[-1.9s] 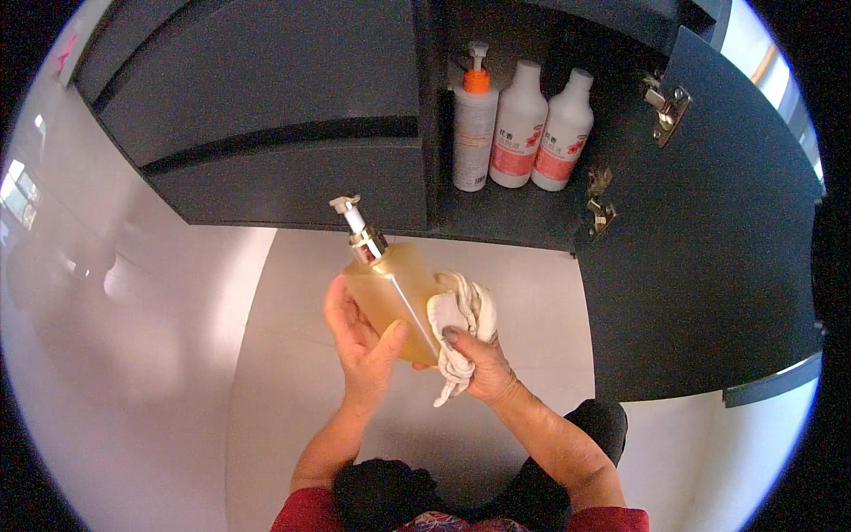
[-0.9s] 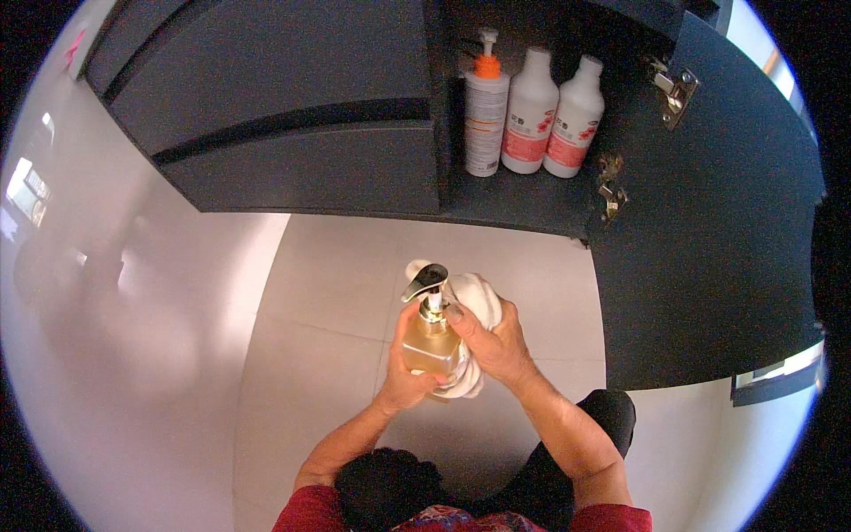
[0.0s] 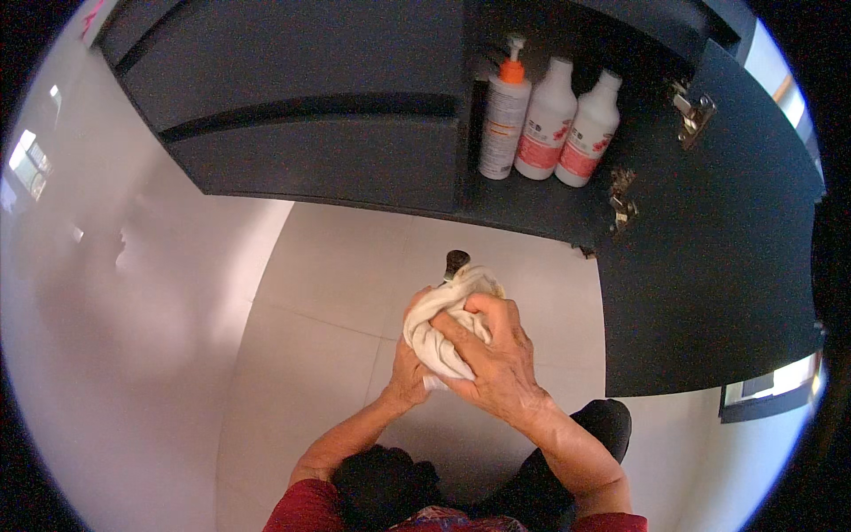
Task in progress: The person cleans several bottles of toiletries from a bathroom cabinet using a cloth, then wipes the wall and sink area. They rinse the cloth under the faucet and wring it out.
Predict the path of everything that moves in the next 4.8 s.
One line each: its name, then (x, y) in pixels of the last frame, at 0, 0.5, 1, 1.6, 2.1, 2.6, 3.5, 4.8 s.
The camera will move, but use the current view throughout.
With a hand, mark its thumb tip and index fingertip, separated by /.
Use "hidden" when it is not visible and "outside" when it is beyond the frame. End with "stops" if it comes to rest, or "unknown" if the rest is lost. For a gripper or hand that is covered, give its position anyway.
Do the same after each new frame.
yellow pump bottle: (456, 273) (431, 332) (433, 328) (534, 188) (557, 149) (574, 160) hidden hidden
cream cleaning cloth: (445, 323) (473, 343) (469, 356) (465, 380) (478, 392) (463, 425) (456, 420) (426, 138)
dark gray cabinet door: (715, 246) (715, 246) (715, 246) (715, 246) (715, 246) (723, 246) (581, 117) (589, 138)
left hand: (453, 352)/(430, 294) (453, 366)/(422, 299) (458, 370)/(437, 304) (555, 230)/(506, 184) (575, 181)/(525, 148) (681, 386)/(718, 322) (496, 178)/(456, 151) (160, 286)/(131, 278)
right hand: (457, 357)/(449, 317) (470, 309)/(460, 308) (468, 317)/(453, 313) (481, 342)/(462, 348) (487, 355)/(471, 364) (446, 408)/(442, 416) (455, 399)/(448, 397) (431, 166)/(418, 143)

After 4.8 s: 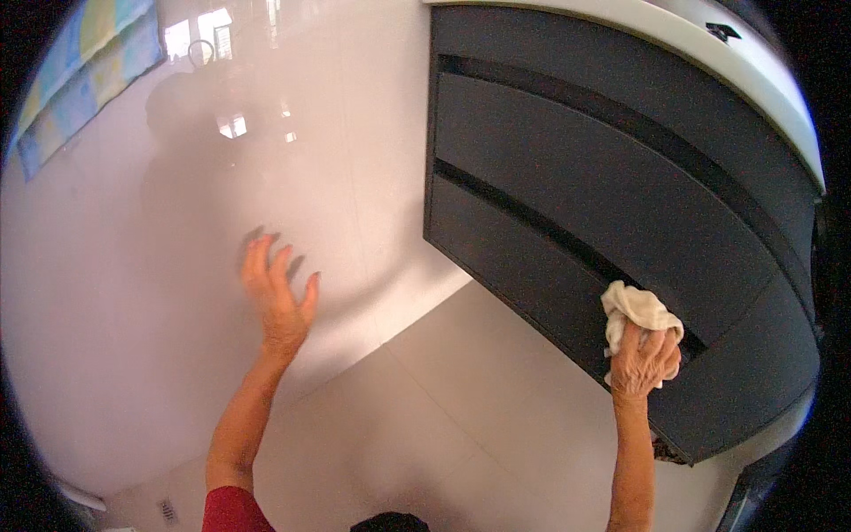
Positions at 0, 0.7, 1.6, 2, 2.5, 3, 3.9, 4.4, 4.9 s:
cream cleaning cloth: (638, 319) (451, 284) (432, 129) (209, 241) (166, 177) (210, 76) (150, 209) (174, 203) (416, 309)
left hand: (304, 282)/(284, 253) (250, 274)/(224, 239) (184, 301)/(147, 264) (197, 296)/(160, 260) (204, 296)/(171, 261) (203, 297)/(168, 262) (172, 330)/(154, 311) (114, 313)/(84, 303) (114, 308)/(83, 297)
right hand: (626, 343)/(633, 321) (471, 264)/(483, 245) (391, 149)/(427, 106) (221, 245)/(196, 215) (160, 206)/(127, 176) (206, 96)/(170, 43) (157, 224)/(130, 187) (183, 227)/(165, 192) (412, 285)/(445, 292)

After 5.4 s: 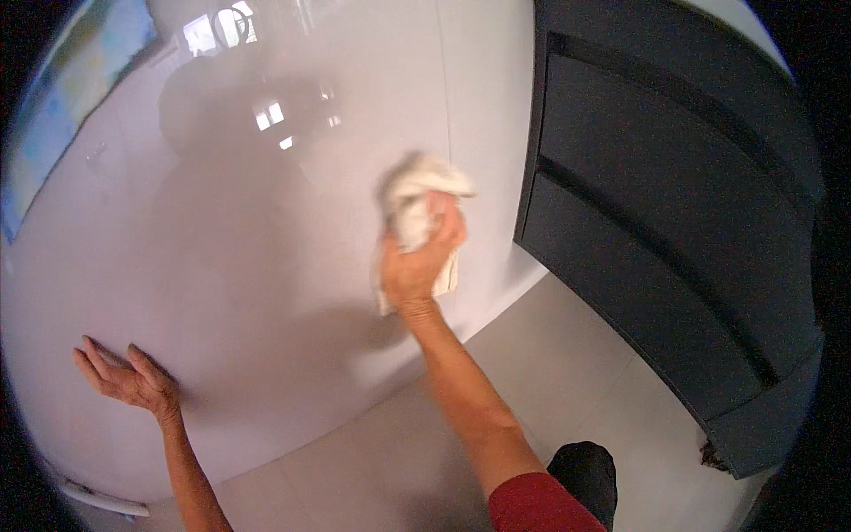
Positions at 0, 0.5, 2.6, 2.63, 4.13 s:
cream cleaning cloth: (420, 217) (475, 344) (378, 234) (349, 228) (177, 460)
left hand: (128, 344)/(85, 339) (85, 367)/(46, 358) (111, 365)/(51, 360) (112, 363)/(53, 356) (181, 449)/(157, 451)
right hand: (392, 233)/(442, 200) (481, 319)/(475, 323) (336, 278)/(387, 235) (308, 278)/(345, 229) (303, 117)/(330, 23)

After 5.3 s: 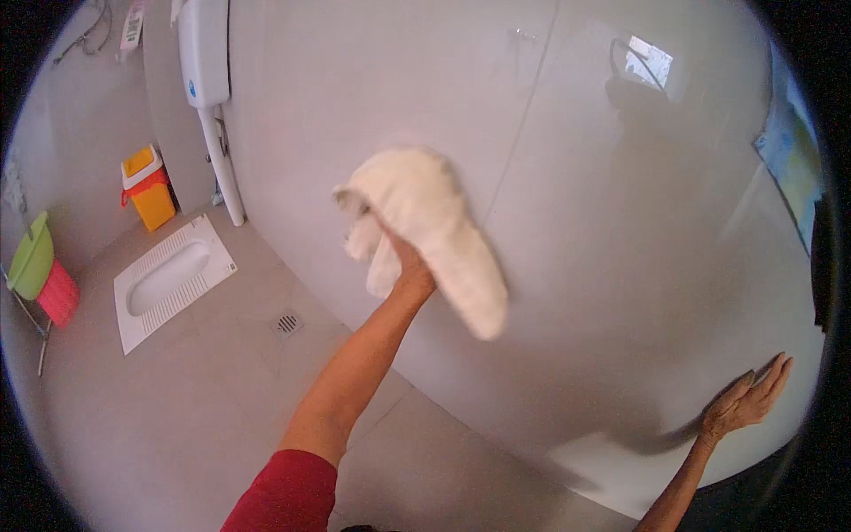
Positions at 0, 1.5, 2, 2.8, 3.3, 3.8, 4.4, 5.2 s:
cream cleaning cloth: (423, 226) (393, 348) (397, 268) (499, 131) (340, 273) (471, 415) (497, 368) (482, 435)
left hand: (472, 201)/(446, 169) (408, 344)/(402, 342) (400, 238)/(393, 250) (542, 156)/(525, 95) (368, 267)/(346, 246) (469, 396)/(453, 378) (543, 379)/(536, 347) (499, 429)/(493, 418)

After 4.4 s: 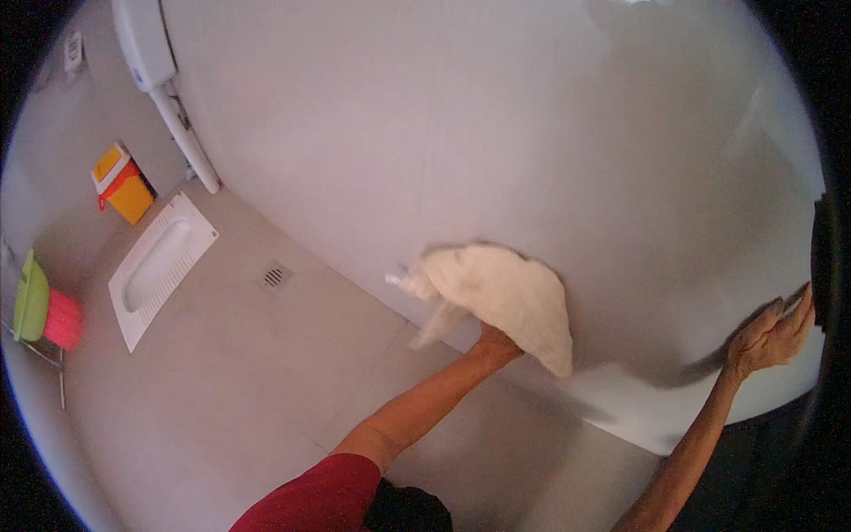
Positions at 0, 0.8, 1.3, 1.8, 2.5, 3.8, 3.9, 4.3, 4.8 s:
cream cleaning cloth: (489, 293) (485, 367) (543, 369) (372, 212) (566, 330) outside outside outside hidden
left hand: (542, 302)/(530, 266) (502, 360)/(495, 348) (562, 377)/(547, 356) (407, 218)/(385, 206) (596, 355)/(595, 330) outside outside outside unknown
right hand: (782, 303)/(809, 283) (788, 309)/(799, 303) unknown

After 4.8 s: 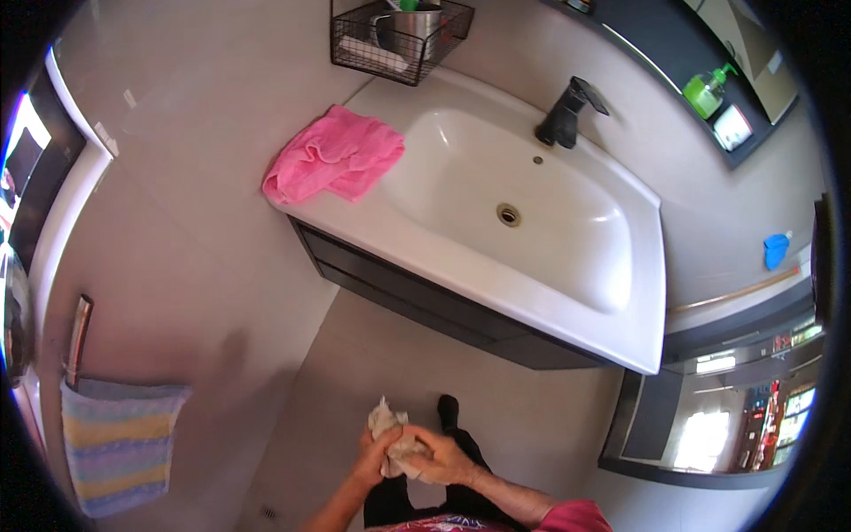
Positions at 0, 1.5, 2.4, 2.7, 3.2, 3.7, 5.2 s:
cream cleaning cloth: (396, 439) (520, 235) (502, 228) (504, 219) (497, 206) (493, 222) (508, 215)
pink cloth: (335, 156) (335, 156) (335, 156) (335, 156) (326, 155) (326, 148) (314, 162)
black faucet handle: (589, 94) (576, 101) (564, 108) stops
left hand: (399, 430)/(394, 416) (497, 210)/(491, 210) (467, 233)/(459, 225) (483, 199)/(477, 192) (360, 172)/(370, 162) (392, 161)/(397, 147) (478, 180)/(462, 196)
right hand: (409, 459)/(403, 428) (595, 106)/(591, 116) (511, 199)/(513, 202) (527, 212)/(534, 206) (501, 191)/(499, 187) (523, 233)/(533, 226) (546, 220)/(553, 221)

